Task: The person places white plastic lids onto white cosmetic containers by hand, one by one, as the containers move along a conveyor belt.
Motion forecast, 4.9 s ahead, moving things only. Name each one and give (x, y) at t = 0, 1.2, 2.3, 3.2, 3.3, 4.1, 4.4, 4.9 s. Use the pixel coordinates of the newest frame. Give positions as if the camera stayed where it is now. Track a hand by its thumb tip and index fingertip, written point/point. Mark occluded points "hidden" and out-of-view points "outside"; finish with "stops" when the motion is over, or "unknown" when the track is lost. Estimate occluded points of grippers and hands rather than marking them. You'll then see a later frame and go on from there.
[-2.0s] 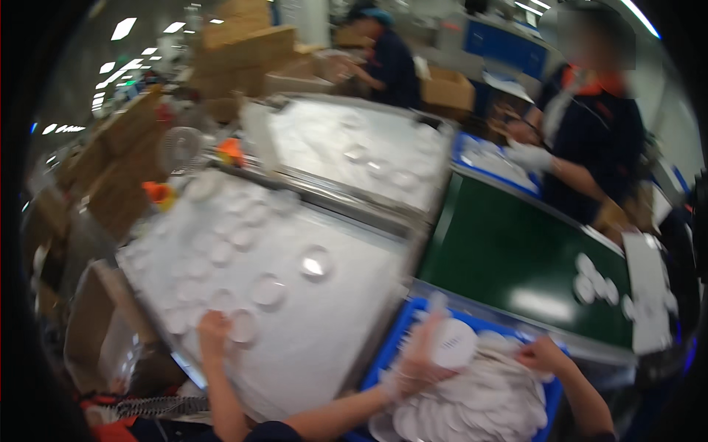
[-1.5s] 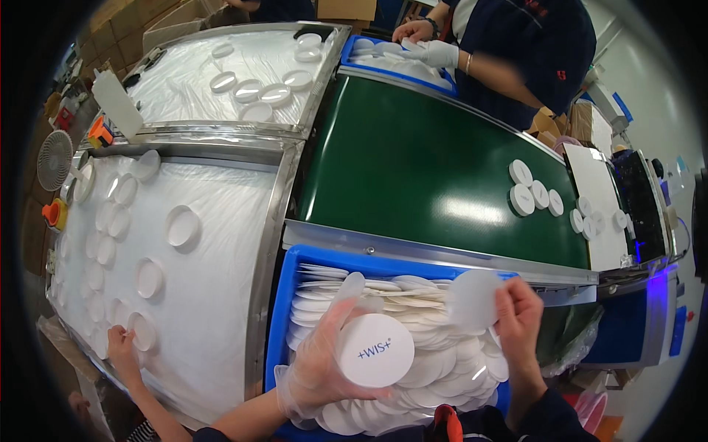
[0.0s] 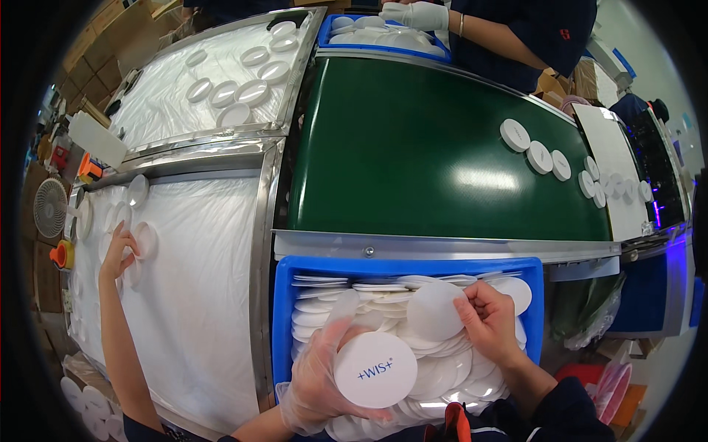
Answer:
white WIS lid: (376, 369) (364, 301) hidden hidden hidden hidden hidden hidden
white WIS lid: (560, 166) (560, 166) (539, 159) (513, 153) (509, 155) (506, 193) (371, 291) (405, 372)
white WIS lid: (586, 183) (586, 183) (586, 183) (544, 171) (541, 172) (501, 208) stops
white WIS lid: (598, 194) (598, 194) (598, 194) (561, 185) (560, 189) (537, 217) stops
white WIS lid: (592, 168) (592, 168) (592, 168) (558, 157) (557, 160) (536, 191) (536, 191) hidden
white WIS lid: hidden (615, 191) (615, 191) (580, 177) (578, 180) (552, 202) stops
thin white liner disc: hidden hidden hidden hidden hidden hidden (538, 315) (504, 300)
left hand: (394, 412)/(348, 319) (325, 352)/(361, 309) (220, 275)/(217, 255) (500, 166)/(512, 133) (515, 165)/(518, 132) (512, 196)/(501, 162) (347, 251)/(381, 235) (391, 376)/(399, 327)

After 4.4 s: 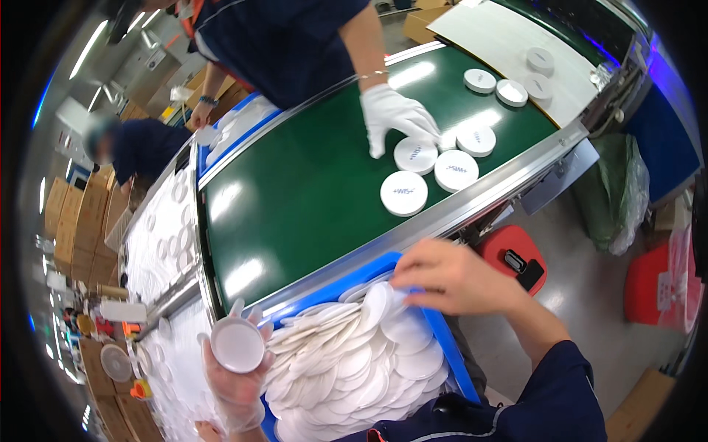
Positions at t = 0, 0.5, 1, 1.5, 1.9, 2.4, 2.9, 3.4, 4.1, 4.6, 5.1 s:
white WIS lid: (237, 345) (281, 392) (304, 383) (308, 389) (308, 391) (304, 392) (303, 392) (297, 393) (265, 381) hidden hidden
thin white liner disc: (405, 320) (377, 310) (401, 330) (398, 327) (398, 329) (398, 327) (399, 327) (395, 329) (277, 385) hidden hidden
left hand: (201, 332)/(238, 309) (247, 392)/(275, 361) (260, 375)/(305, 352) (262, 381)/(306, 357) (261, 383)/(306, 359) (259, 386)/(300, 363) (258, 384)/(298, 360) (253, 384)/(291, 362) (271, 382)/(248, 361) (201, 344)/(190, 336) (385, 216)/(347, 173)
right hand: (412, 293)/(403, 274) (379, 306)/(385, 293) (406, 335)/(411, 325) (402, 339)/(418, 330) (402, 338)/(417, 328) (406, 331)/(418, 325) (406, 334)/(419, 329) (410, 328)/(413, 326) (310, 383)/(319, 377) (346, 364)/(349, 357) (338, 370)/(342, 363)

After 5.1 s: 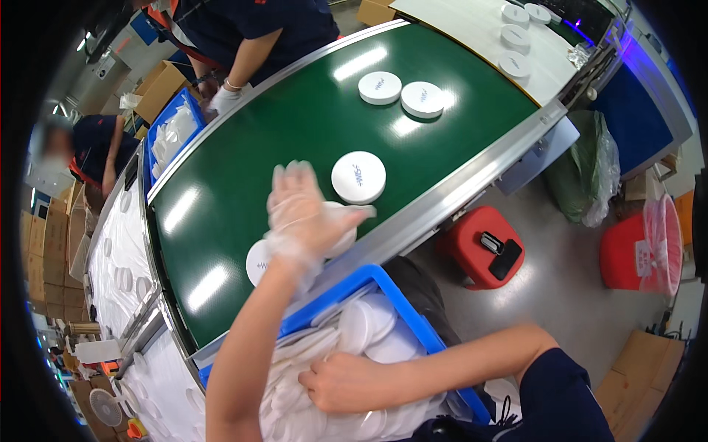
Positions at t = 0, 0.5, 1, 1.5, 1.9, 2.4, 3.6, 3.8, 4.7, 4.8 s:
white WIS lid: (262, 263) (262, 263) (262, 263) (262, 263) (262, 263) (262, 263) (241, 293) (274, 269) (368, 160) (368, 160)
white WIS lid: (332, 228) (332, 228) (332, 228) (332, 228) (332, 228) (332, 228) (332, 228) (285, 253) (419, 161) (419, 161)
white WIS lid: (358, 177) (376, 277) (371, 314) (346, 307) (316, 302) (293, 274) (352, 280) (348, 266) (332, 269) (339, 267)
thin white liner disc: hidden hidden hidden hidden (386, 345) (358, 330) (372, 317) (362, 308) (340, 318) (348, 316)
white WIS lid: (423, 99) (423, 99) (423, 99) (423, 99) (423, 99) (423, 99) (423, 99) (423, 99) (382, 137) (380, 141)
left hand: (350, 216)/(301, 170) (386, 318)/(358, 231) (392, 364)/(357, 273) (370, 346)/(328, 267) (349, 339)/(291, 257) (323, 306)/(275, 244) (260, 306)/(222, 267) (290, 281)/(252, 240) (369, 139)/(345, 105) (369, 130)/(338, 102)
right hand: (326, 397)/(329, 388) (327, 408)/(331, 400) (323, 413)/(323, 403) (317, 416)/(311, 406) (394, 353)/(398, 345) (376, 347)/(379, 346) (391, 308)/(388, 305) (384, 293)/(383, 291) (370, 304)/(370, 306) (377, 303)/(377, 305)

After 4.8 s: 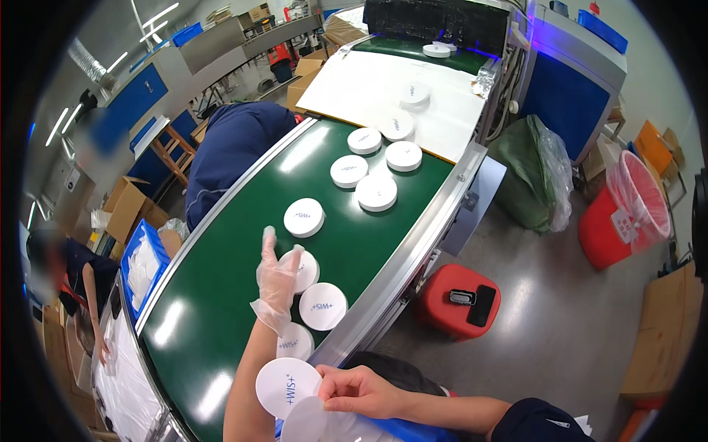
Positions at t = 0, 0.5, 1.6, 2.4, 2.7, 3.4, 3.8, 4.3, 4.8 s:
white WIS lid: (289, 388) (319, 377) (335, 366) (313, 400) outside outside outside (231, 413) (219, 370)
thin white liner disc: (305, 422) (335, 410) (346, 402) (322, 441) outside outside outside outside (238, 404)
white WIS lid: (304, 218) (298, 224) (269, 299) (253, 379) stops
white WIS lid: (300, 271) (266, 377) stops
left hand: (299, 251)/(267, 229) (298, 241)/(270, 215) (269, 326)/(258, 304) (295, 433)/(302, 421) outside outside outside outside/(181, 434) (243, 382)/(213, 375)
right hand: (325, 409)/(327, 410) (355, 400)/(353, 401) (368, 389)/(366, 391) (349, 428)/(345, 424) outside outside outside (279, 441)/(275, 441) (250, 394)/(248, 394)

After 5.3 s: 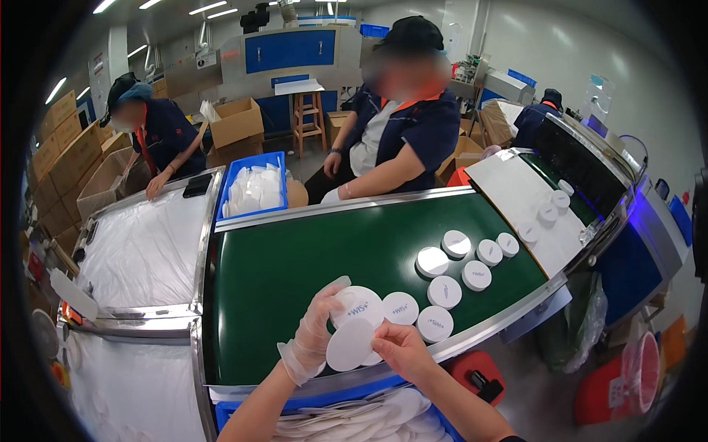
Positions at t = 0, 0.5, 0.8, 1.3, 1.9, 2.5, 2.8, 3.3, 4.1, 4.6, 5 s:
white WIS lid: (357, 311) (346, 271) (339, 235) (353, 226) (355, 224) (333, 247) (255, 321) (162, 435) hidden hidden hidden
thin white liner disc: (350, 345) (345, 362) (339, 413) (339, 407) (348, 405) (347, 401) (352, 396) (361, 382) (378, 341) (376, 339) (353, 359)
left hand: (353, 325)/(348, 310) (332, 271)/(333, 262) (321, 237)/(326, 226) (337, 224)/(340, 216) (336, 226)/(343, 215) (314, 249)/(317, 238) (256, 329)/(237, 313) (171, 433)/(143, 439) unknown
right hand: (373, 344)/(368, 344) (366, 355)/(364, 359) (353, 398)/(354, 397) (353, 391)/(355, 392) (362, 389)/(364, 390) (361, 387)/(365, 387) (368, 382)/(367, 380) (378, 373)/(378, 370) (390, 334)/(381, 329) (389, 333)/(380, 327) (366, 352)/(365, 352)

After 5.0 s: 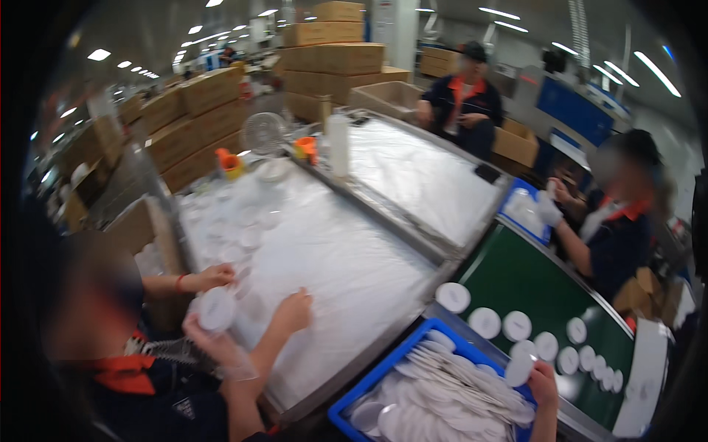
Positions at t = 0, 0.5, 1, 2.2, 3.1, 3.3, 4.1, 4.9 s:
thin white liner disc: (519, 369) (472, 277) (453, 279) (505, 390) (520, 386) (452, 331) (437, 317) (437, 317)
white WIS lid: (452, 297) (452, 297) (452, 297) (475, 308) (492, 383) (448, 329) (437, 317) (437, 317)
white WIS lid: (483, 323) (483, 323) (483, 323) (483, 323) (483, 323) (483, 323) (503, 332) (466, 377)
left hand: (306, 313)/(303, 301) (218, 306)/(221, 274) (227, 297)/(215, 291) (467, 325)/(491, 293) (480, 381)/(480, 375) (431, 342)/(437, 320) (508, 343)/(520, 313) (495, 371)/(501, 360)
right hand: (530, 372)/(530, 371) (482, 282)/(482, 283) (459, 280)/(462, 280) (491, 397)/(492, 394) (499, 396)/(504, 399) (531, 395)/(532, 399) (504, 397)/(505, 395) (502, 399)/(508, 405)

